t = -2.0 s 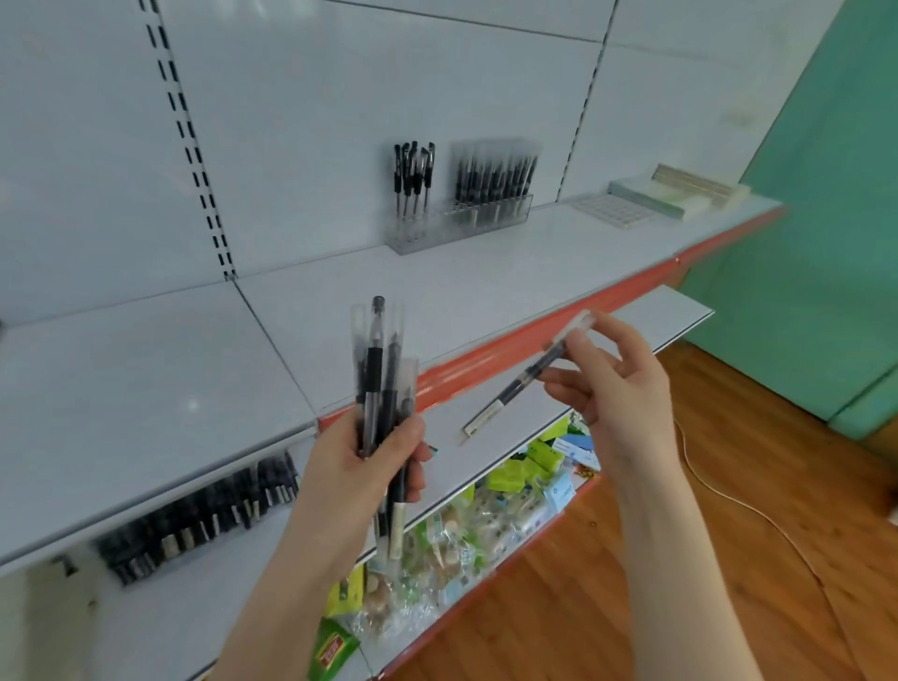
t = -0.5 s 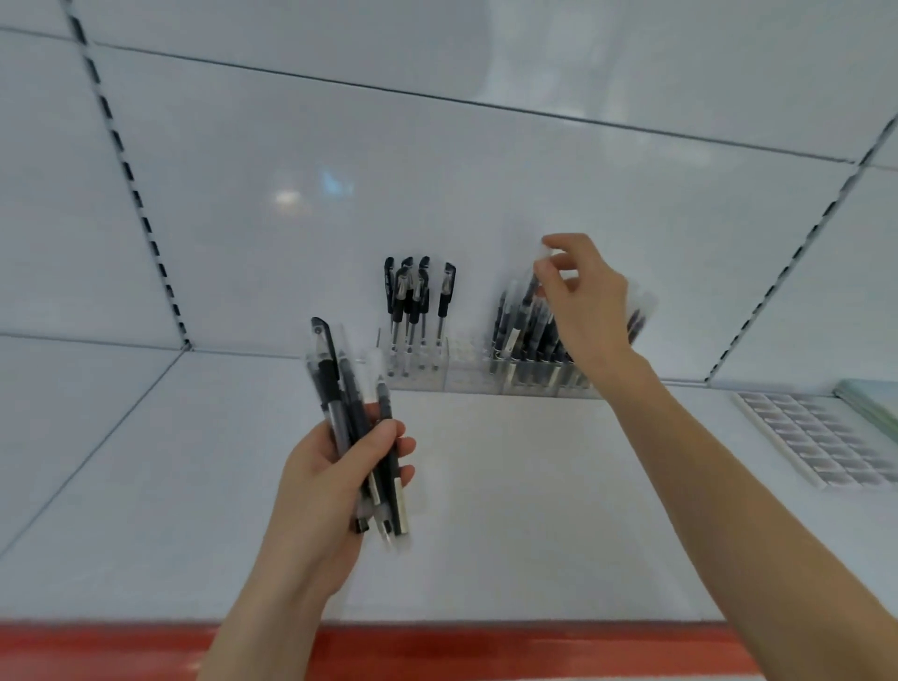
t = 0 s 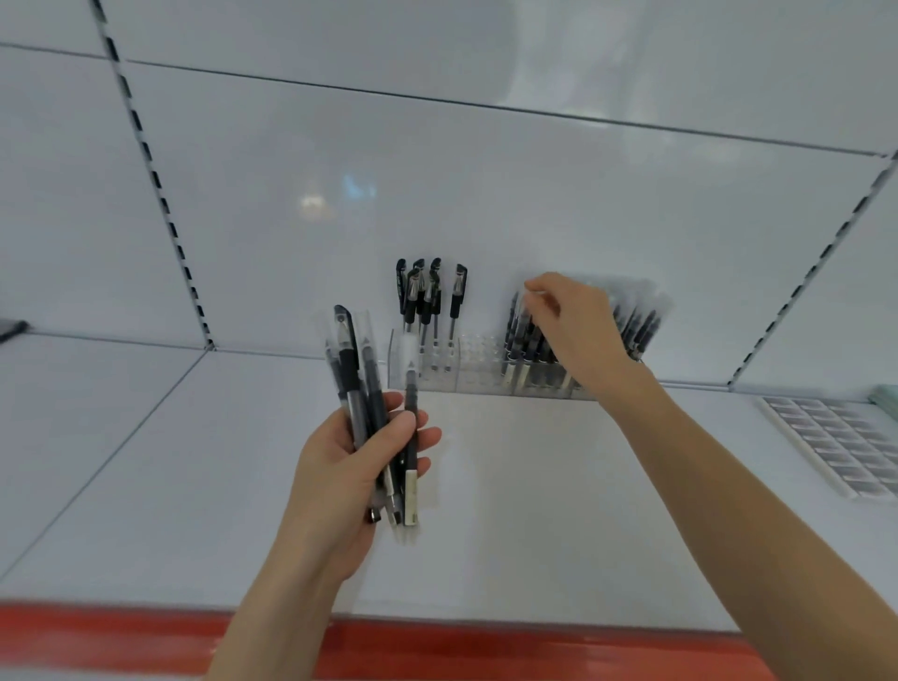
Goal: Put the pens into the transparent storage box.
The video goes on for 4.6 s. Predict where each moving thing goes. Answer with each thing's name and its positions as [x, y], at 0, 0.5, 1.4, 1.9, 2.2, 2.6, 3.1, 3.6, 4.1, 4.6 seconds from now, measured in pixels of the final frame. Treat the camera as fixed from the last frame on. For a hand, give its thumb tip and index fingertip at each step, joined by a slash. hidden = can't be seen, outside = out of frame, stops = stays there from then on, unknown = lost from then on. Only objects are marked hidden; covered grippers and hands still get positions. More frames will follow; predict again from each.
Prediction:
bunch of black pens: [375, 418] [383, 406] [381, 401] [382, 404] [379, 404] [403, 392] [367, 398] [379, 399] [386, 400] [378, 401]
clear-capped black pen: [411, 433] [460, 379] [509, 287] [507, 293] [500, 317] hidden hidden hidden hidden hidden
clear-capped black pen: hidden hidden hidden hidden hidden [437, 403] [516, 292] [500, 317] [497, 327] hidden
clear-capped black pen: hidden hidden hidden hidden hidden hidden hidden [406, 388] [413, 389] [503, 297]
left hand: [407, 414]/[409, 398] [421, 399]/[416, 380] [416, 399]/[413, 390] [415, 401]/[413, 388] [412, 400]/[411, 390] [436, 390]/[436, 376] [398, 395]/[399, 385] [413, 399]/[413, 390] [420, 401]/[419, 392] [410, 396]/[419, 392]
right hand: [532, 289]/[526, 276] [483, 304]/[480, 300] [522, 236]/[518, 219] [520, 245]/[516, 229] [510, 267]/[513, 279] [443, 319]/[445, 318] [554, 232]/[552, 226] [518, 263]/[513, 265] [524, 264]/[525, 262] [547, 246]/[546, 228]

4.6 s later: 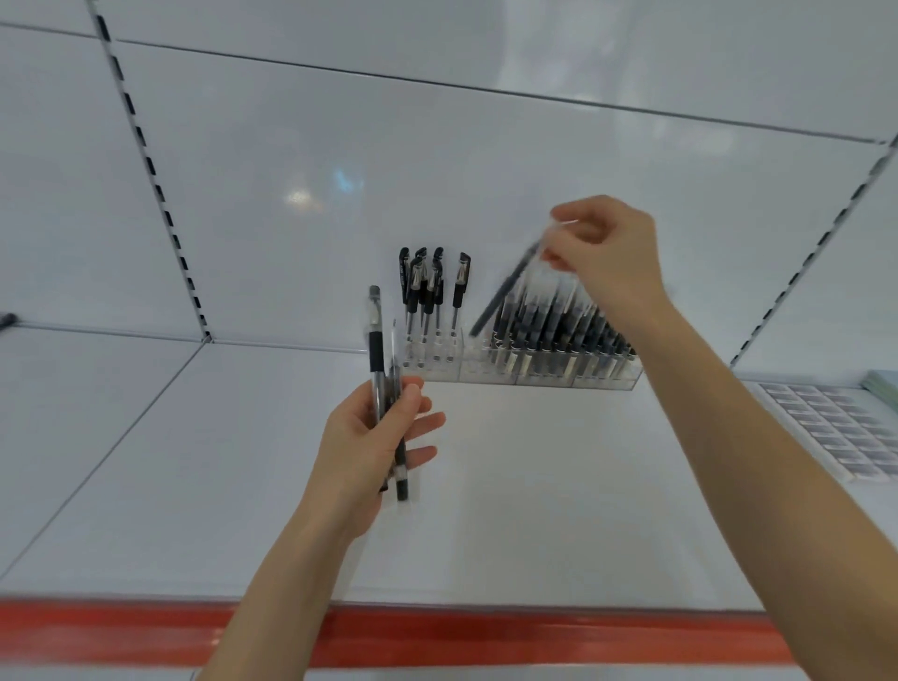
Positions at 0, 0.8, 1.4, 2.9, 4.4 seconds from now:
clear-capped black pen: [508, 285] [517, 321] hidden hidden hidden
clear-capped black pen: hidden [419, 405] [460, 368] hidden hidden
clear pen with black grip: [379, 388] [380, 394] [398, 384] [386, 403] [393, 405]
left hand: [418, 384]/[427, 380] [424, 399]/[428, 388] [435, 387]/[447, 381] [407, 391]/[429, 385] [401, 393]/[422, 388]
right hand: [553, 233]/[551, 215] [535, 265]/[521, 267] [479, 305]/[478, 286] [473, 284]/[473, 272] [474, 265]/[467, 276]

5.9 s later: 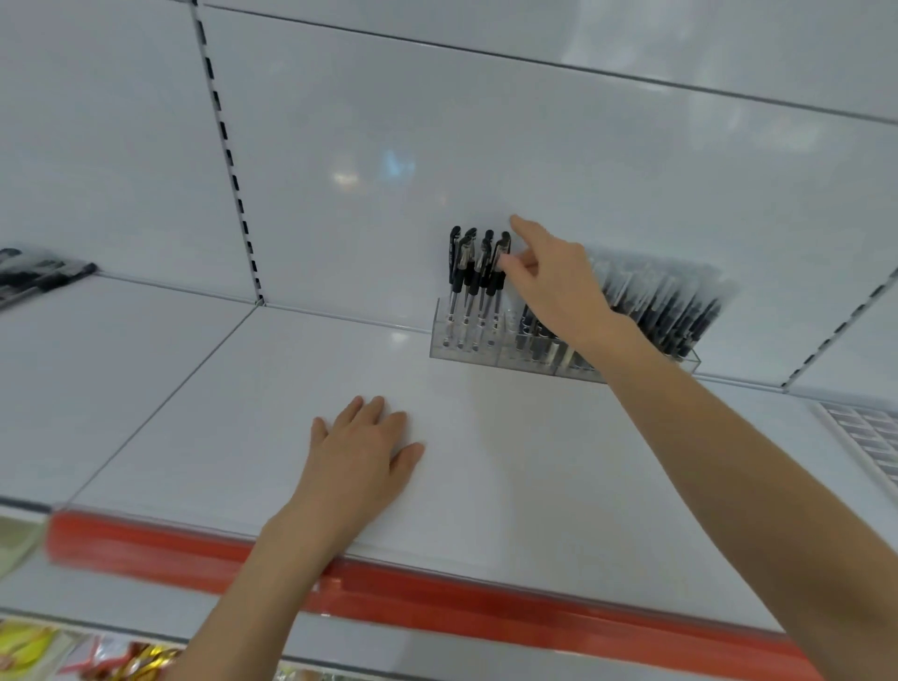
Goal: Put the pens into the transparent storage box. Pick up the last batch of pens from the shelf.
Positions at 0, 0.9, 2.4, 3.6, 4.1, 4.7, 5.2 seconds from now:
bunch of black pens: [39, 275] [39, 275] [39, 275] [31, 300] outside outside outside
left hand: [427, 436]/[404, 415] outside outside outside outside outside outside
right hand: [507, 253]/[508, 224] outside outside [9, 278]/[2, 288] outside outside outside

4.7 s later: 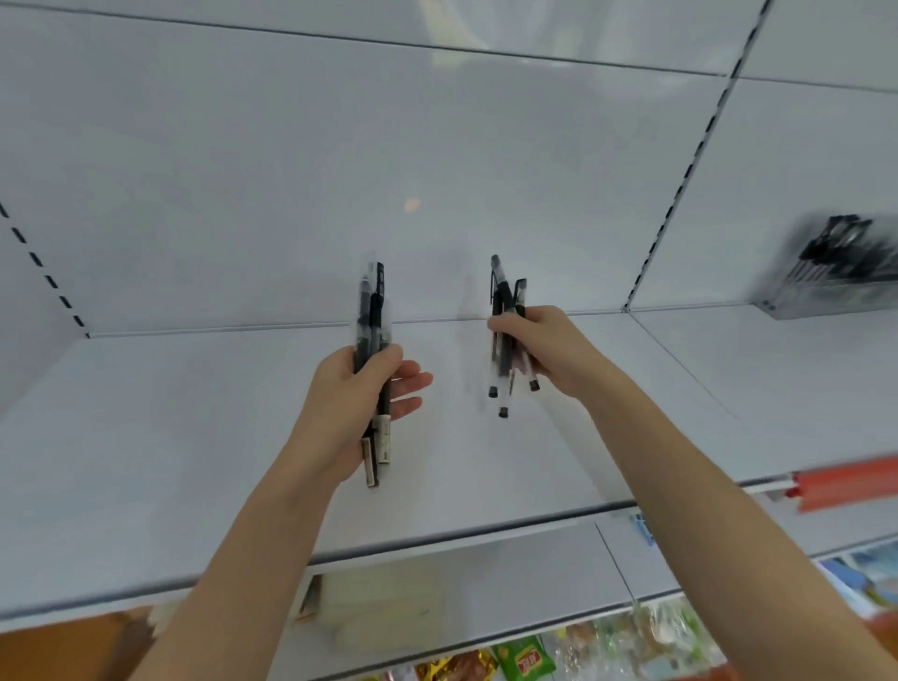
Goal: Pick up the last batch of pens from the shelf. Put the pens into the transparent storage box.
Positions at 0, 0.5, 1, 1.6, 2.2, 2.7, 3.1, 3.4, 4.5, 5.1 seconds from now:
bunch of black pens: [373, 368] [652, 451] outside outside [880, 321] outside outside outside [888, 315] [892, 313]
clear pen with black grip: hidden hidden hidden outside outside [877, 242] [858, 260] hidden hidden hidden
clear pen with black grip: hidden hidden hidden outside outside outside outside outside [838, 269] hidden
left hand: [399, 342]/[406, 352] [679, 453]/[681, 451] outside outside outside outside outside outside outside outside
right hand: [489, 324]/[507, 338] [677, 398]/[697, 427] outside outside outside [897, 216]/[880, 213] [862, 244]/[858, 258] outside [847, 246]/[838, 258] outside

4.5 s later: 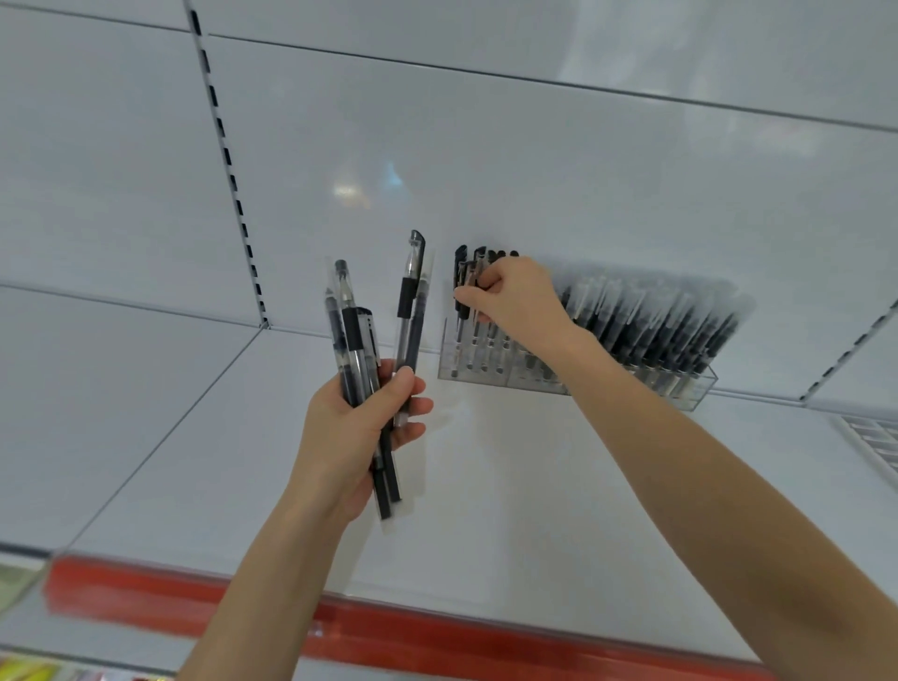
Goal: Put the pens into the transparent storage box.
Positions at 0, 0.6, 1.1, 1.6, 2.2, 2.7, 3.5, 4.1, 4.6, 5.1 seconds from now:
bunch of black pens: [373, 376] [396, 377] [412, 382] [408, 385] [415, 385] [429, 386] [399, 397] [405, 389] [421, 388] [410, 391]
clear-capped black pen: [415, 334] [532, 278] [562, 296] [566, 292] [562, 305] [552, 327] hidden hidden hidden hidden
clear pen with black grip: [406, 320] [443, 317] [461, 323] [456, 325] [463, 326] [486, 327] [500, 283] [499, 306] hidden hidden
clear pen with black grip: hidden hidden hidden hidden hidden hidden [417, 398] [446, 377] [529, 317] [513, 299]
left hand: [410, 368]/[408, 367] [439, 360]/[437, 356] [458, 366]/[455, 365] [455, 368]/[452, 367] [461, 370]/[458, 367] [475, 368]/[475, 366] [429, 376]/[434, 374] [444, 375]/[447, 367] [459, 359]/[459, 362] [447, 382]/[450, 369]
right hand: [459, 284]/[481, 303] [551, 230]/[556, 227] [575, 238]/[575, 223] [586, 228]/[584, 210] [581, 243]/[578, 236] [557, 242]/[553, 232] [521, 229]/[518, 216] [508, 254]/[506, 242] [580, 241]/[574, 234] [531, 225]/[528, 217]

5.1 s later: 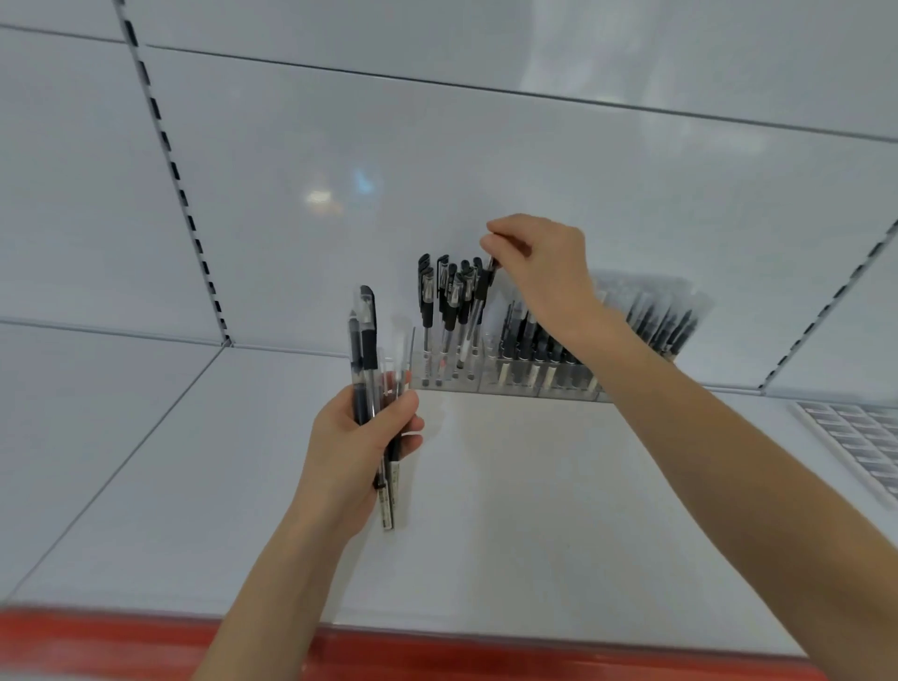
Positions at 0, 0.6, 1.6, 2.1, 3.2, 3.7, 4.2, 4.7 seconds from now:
bunch of black pens: [376, 404] [372, 407] [389, 402] [389, 401] [403, 385] [401, 386] [407, 390] [410, 398]
clear-capped black pen: hidden [401, 419] [516, 280] [505, 282] hidden hidden hidden hidden
clear-capped black pen: hidden hidden [407, 440] [416, 436] [468, 380] [516, 290] [513, 290] [498, 327]
clear pen with black grip: hidden hidden [389, 388] [388, 389] [410, 385] [405, 390] [410, 401] [412, 403]
left hand: [414, 393]/[415, 379] [409, 389]/[407, 382] [424, 392]/[421, 381] [427, 391]/[425, 389] [449, 390]/[454, 379] [420, 383]/[436, 396] [401, 375]/[439, 391] [424, 384]/[445, 397]
right hand: [490, 231]/[487, 223] [469, 268]/[471, 271] [530, 211]/[532, 202] [520, 218]/[516, 223] [490, 299]/[486, 298] [531, 220]/[528, 221] [529, 218]/[525, 224] [505, 258]/[499, 260]

